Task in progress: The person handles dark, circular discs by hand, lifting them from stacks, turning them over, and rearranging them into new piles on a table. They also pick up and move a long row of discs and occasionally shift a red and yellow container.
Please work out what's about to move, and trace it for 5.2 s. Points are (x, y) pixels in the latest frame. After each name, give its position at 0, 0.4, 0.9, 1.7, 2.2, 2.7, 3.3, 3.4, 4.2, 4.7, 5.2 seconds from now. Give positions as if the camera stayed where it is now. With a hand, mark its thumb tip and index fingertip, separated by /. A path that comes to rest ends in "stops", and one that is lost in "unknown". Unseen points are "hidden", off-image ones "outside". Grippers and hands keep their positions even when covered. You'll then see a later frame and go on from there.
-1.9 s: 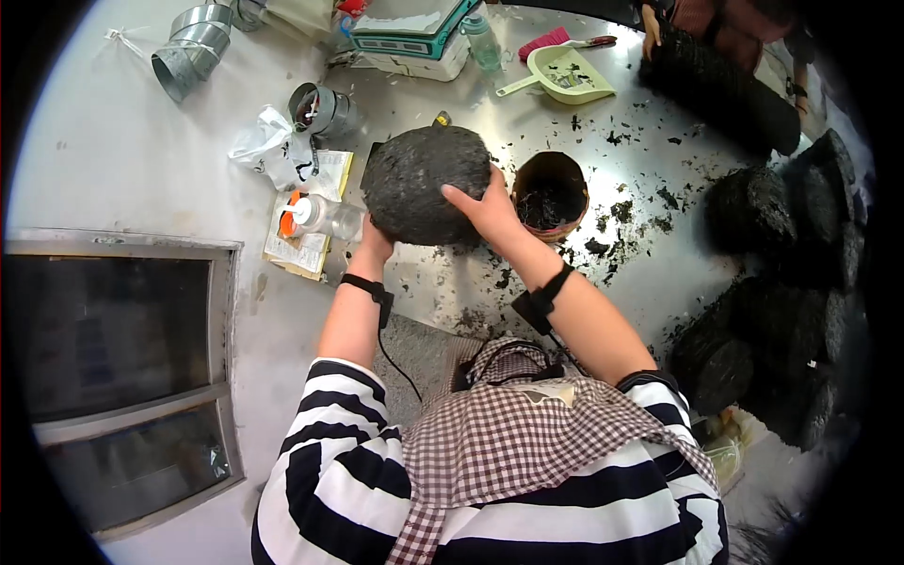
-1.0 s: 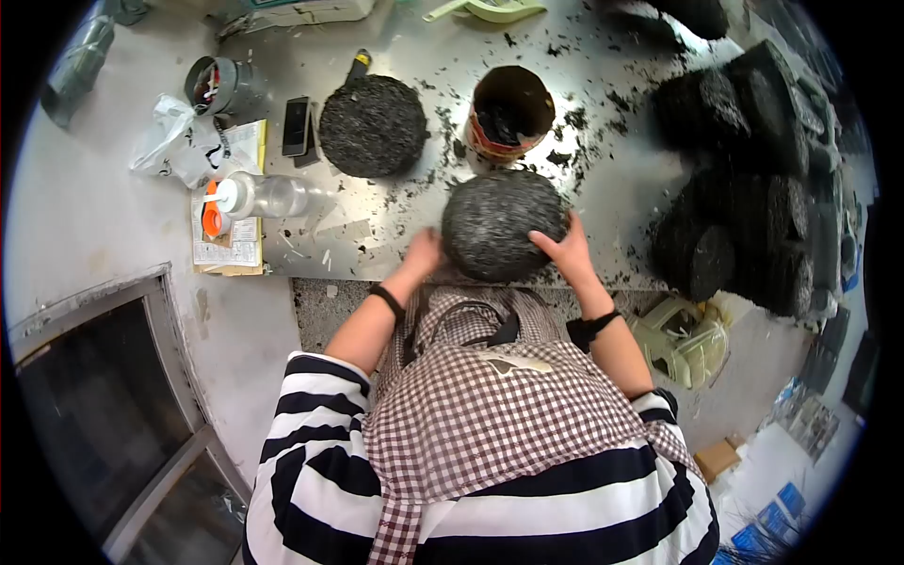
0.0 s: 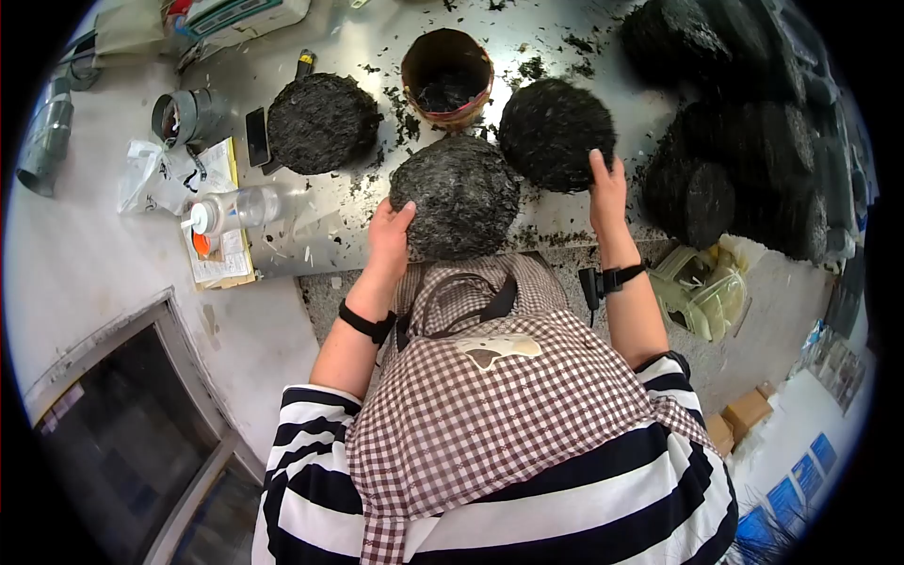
stack of dark seaweed discs: (455, 198) (475, 204) (459, 196) (455, 201) (449, 202) (456, 200) stops
dark seaweed disc: (455, 195) (493, 174) (552, 156) (552, 156) hidden hidden hidden hidden hidden hidden hidden
dark seaweed disc: hidden hidden (464, 190) (462, 192) (557, 157) hidden hidden hidden hidden hidden hidden
dark seaweed disc: hidden hidden hidden hidden (472, 159) (561, 155) hidden hidden hidden hidden hidden
dark seaweed disc: hidden hidden hidden hidden hidden (462, 193) (556, 154) (556, 154) hidden hidden hidden
dark seaweed disc: hidden hidden hidden hidden hidden hidden (462, 194) (464, 190) (570, 152) hidden hidden
dark seaweed disc: hidden hidden hidden hidden hidden hidden hidden hidden (470, 199) (555, 148) (555, 148)
left hand: (411, 204)/(412, 192) (407, 179)/(414, 167) (441, 214)/(392, 177) (433, 210)/(436, 189) (437, 207)/(440, 185) (429, 195)/(440, 184) (441, 198)/(415, 182) (422, 190)/(423, 178) (413, 183)/(408, 169) (545, 210)/(559, 181) (542, 218)/(549, 185)
right hand: (597, 150)/(601, 147) (531, 201)/(531, 166) (516, 223)/(540, 171) (465, 252)/(468, 196) (508, 215)/(502, 181) (506, 241)/(482, 210) (472, 255)/(471, 193) (474, 238)/(476, 191) (474, 262)/(475, 201) (572, 137)/(577, 141) (565, 140)/(571, 146)

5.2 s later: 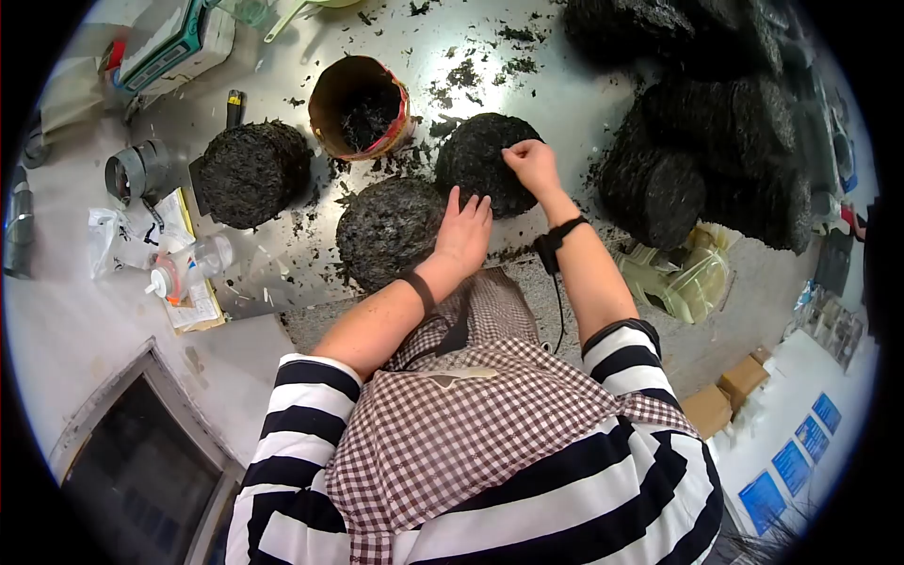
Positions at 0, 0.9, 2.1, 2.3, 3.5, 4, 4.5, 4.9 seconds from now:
stack of dark seaweed discs: (391, 233) (389, 242) (363, 283) (363, 283) (396, 256) (405, 242) (390, 248) (395, 240)
dark seaweed disc: (391, 233) (386, 240) (407, 221) (406, 225) (506, 176) hidden hidden hidden
dark seaweed disc: hidden hidden hidden hidden (398, 248) (513, 172) (507, 175) hidden
dark seaweed disc: hidden hidden hidden hidden hidden (405, 241) (389, 240) (498, 176)
left hand: (483, 242)/(488, 205) (367, 242)/(334, 224) (393, 264)/(390, 225) (403, 268)/(402, 227) (378, 249)/(346, 230) (386, 260)/(345, 228) (334, 237)/(339, 219) (355, 243)/(358, 231)
right hand: (504, 152)/(512, 156) (404, 232)/(402, 206) (393, 300)/(406, 242) (389, 293)/(415, 230) (422, 306)/(402, 246) (537, 210)/(580, 196) (411, 296)/(408, 236) (535, 198)/(556, 183)

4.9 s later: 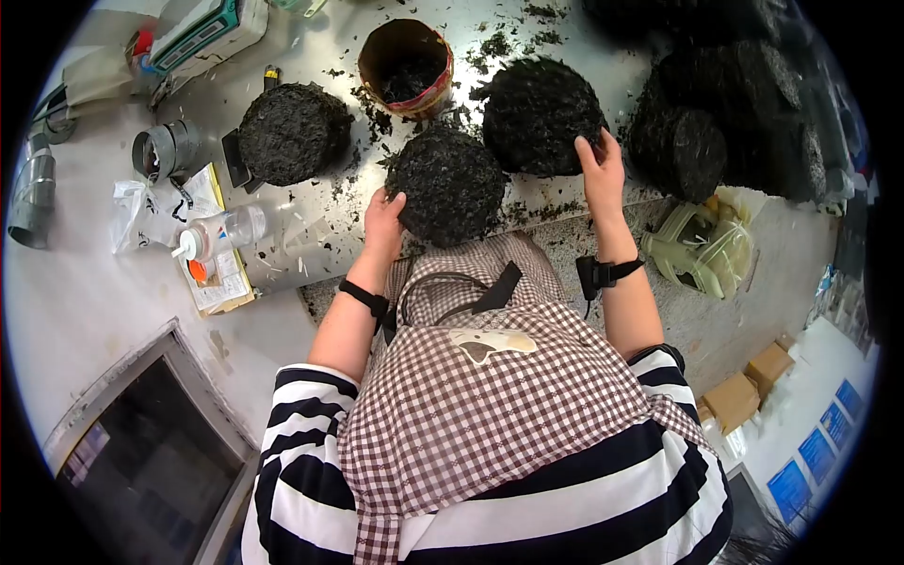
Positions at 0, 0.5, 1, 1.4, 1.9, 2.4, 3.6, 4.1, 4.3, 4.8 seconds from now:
stack of dark seaweed discs: (445, 186) (453, 186) (446, 189) (436, 189) (392, 188) (392, 188) (392, 188) (392, 188) (392, 188) (412, 188)
dark seaweed disc: (445, 185) (454, 181) (547, 120) (547, 120) hidden hidden hidden hidden hidden hidden
dark seaweed disc: hidden hidden (446, 185) (435, 178) (526, 128) (544, 103) (544, 103) (544, 103) (544, 103) hidden
dark seaweed disc: hidden hidden hidden hidden (423, 177) (461, 161) (471, 123) (490, 126) (585, 101) (551, 116)
left hand: (403, 193)/(404, 183) (390, 176)/(402, 168) (425, 201)/(389, 183) (380, 182)/(409, 172) (373, 188)/(384, 166) (400, 166)/(409, 150) (442, 145)/(439, 131) (432, 121)/(430, 119) (397, 63)/(397, 58) (374, 199)/(359, 190)
right hand: (580, 138)/(596, 129) (525, 186)/(525, 159) (462, 241)/(448, 187) (437, 236)/(444, 172) (565, 161)/(569, 144) (530, 147)/(538, 132) (501, 148)/(489, 138) (516, 142)/(507, 131) (586, 149)/(590, 124) (447, 232)/(422, 188)

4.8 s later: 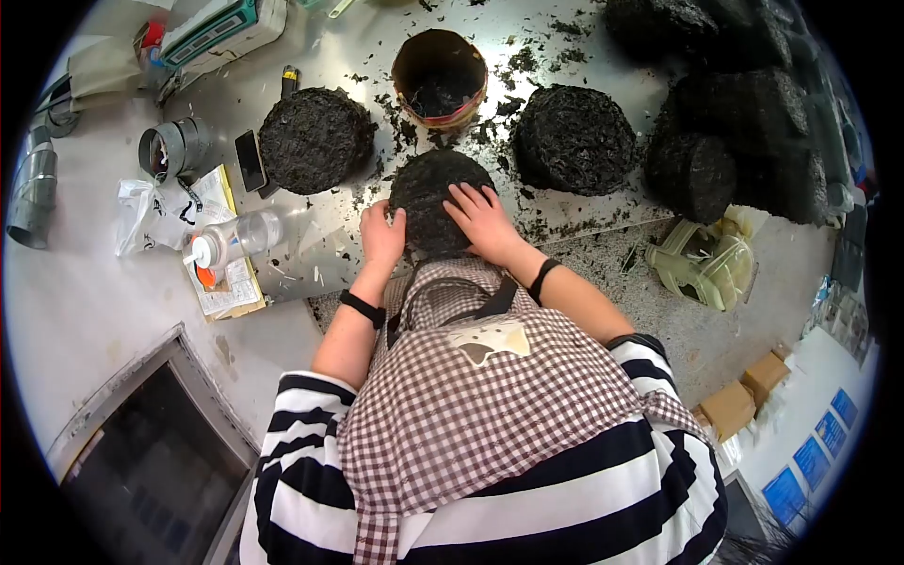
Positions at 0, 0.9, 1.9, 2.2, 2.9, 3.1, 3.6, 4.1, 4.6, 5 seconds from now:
stack of dark seaweed discs: (441, 203) hidden (418, 208) (405, 223) (394, 221) (394, 221) (394, 221) (394, 221) (427, 209) (393, 215)
dark seaweed disc: hidden (441, 203) (566, 149) (566, 149) hidden hidden hidden hidden hidden hidden
dark seaweed disc: hidden hidden (419, 199) (418, 205) (511, 168) (569, 143) hidden hidden hidden hidden
dark seaweed disc: hidden hidden hidden hidden (437, 202) (446, 192) (578, 137) hidden hidden hidden
dark seaweed disc: hidden hidden hidden hidden hidden hidden (436, 176) (557, 137) (564, 145) (564, 145)
dark seaweed disc: hidden hidden hidden hidden hidden hidden hidden (416, 211) (428, 207) (403, 198)
left hand: (397, 211)/(381, 200) (384, 194)/(405, 186) (371, 198)/(398, 188) (387, 218)/(401, 193) (389, 206)/(415, 187) (395, 207)/(415, 183) (373, 193)/(392, 172) (392, 190)/(398, 173) (419, 225)/(396, 212) (372, 222)/(372, 196)
right hand: (470, 247)/(447, 203) (504, 241)/(491, 188) (433, 266)/(432, 195) (423, 290)/(427, 207) (551, 208)/(535, 186) (632, 167)/(662, 156) (612, 164)/(609, 153) (586, 195)/(585, 170) (425, 259)/(421, 207) (423, 249)/(414, 202)

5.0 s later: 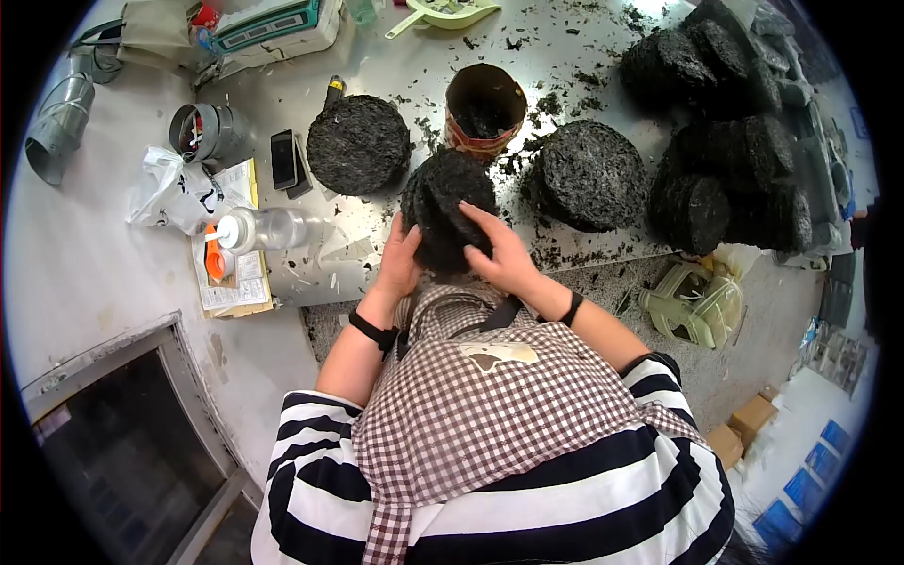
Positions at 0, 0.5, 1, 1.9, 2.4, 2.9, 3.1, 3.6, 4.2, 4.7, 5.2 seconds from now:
stack of dark seaweed discs: (445, 215) (470, 216) (479, 205) hidden hidden hidden hidden hidden hidden hidden hidden
tall pile of dark seaweed discs: (586, 175) (586, 175) (586, 175) (586, 175) (586, 175) (586, 175) (582, 177) (532, 201) (533, 220) (544, 220) (609, 188)
dark seaweed disc: (458, 199) (603, 174) (603, 174) hidden hidden hidden hidden hidden hidden hidden hidden
dark seaweed disc: hidden (471, 213) (583, 186) (636, 170) hidden hidden hidden hidden hidden hidden hidden
dark seaweed disc: hidden hidden (475, 201) (549, 186) (634, 162) (633, 166) (606, 173) hidden hidden hidden hidden
dark seaweed disc: hidden hidden hidden (536, 186) (514, 153) (606, 159) (604, 165) hidden hidden hidden hidden
left hand: (418, 223)/(416, 202) (434, 233)/(437, 200) (436, 239)/(433, 195) (543, 247)/(532, 180) (454, 151)/(481, 137) (609, 218)/(617, 182) (615, 206)/(614, 170) (467, 190)/(460, 187) (442, 199)/(456, 195) (456, 203)/(463, 196) (541, 168)/(558, 175)
right hand: (468, 250)/(465, 206) (578, 221)/(622, 178) (607, 221)/(604, 214) (517, 276)/(563, 186) (682, 185)/(670, 174) (675, 194)/(672, 187) (636, 195)/(623, 201) (596, 177)/(576, 177) (608, 195)/(583, 189) (630, 211)/(609, 201) (674, 223)/(683, 181)

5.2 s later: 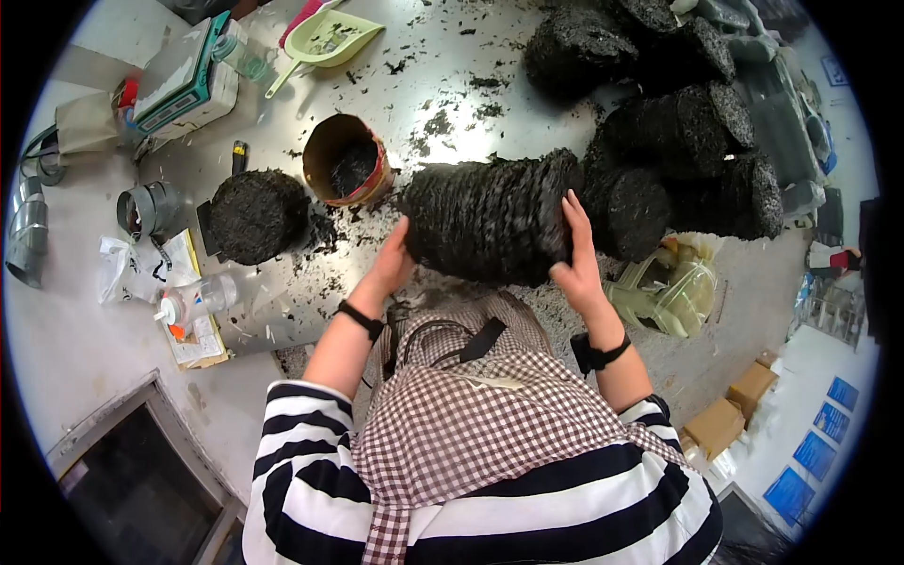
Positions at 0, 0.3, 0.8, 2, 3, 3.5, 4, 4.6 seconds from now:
stack of dark seaweed discs: (260, 216) (260, 216) (258, 216) (362, 278) (371, 269) stops
tall pile of dark seaweed discs: (490, 218) (524, 211) (545, 114) (537, 128) stops
dark seaweed disc: hidden hidden hidden (337, 285) (457, 224) hidden hidden hidden
dark seaweed disc: hidden hidden hidden hidden (357, 277) (460, 231) (456, 237) hidden
dark seaweed disc: hidden hidden hidden hidden hidden (359, 278) (362, 279) (446, 244)
left hand: (404, 215)/(433, 213) (457, 208)/(472, 219) (252, 197)/(245, 187) (314, 296)/(301, 275) (321, 288)/(319, 275) (344, 295)/(307, 269) (313, 279)/(313, 267) (338, 287)/(315, 275)
right hand: (547, 261)/(566, 201) (514, 267)/(520, 204) (538, 145)/(544, 84) (366, 329)/(337, 270) (490, 226)/(514, 212) (482, 249)/(498, 240) (374, 324)/(371, 281) (388, 316)/(399, 262)

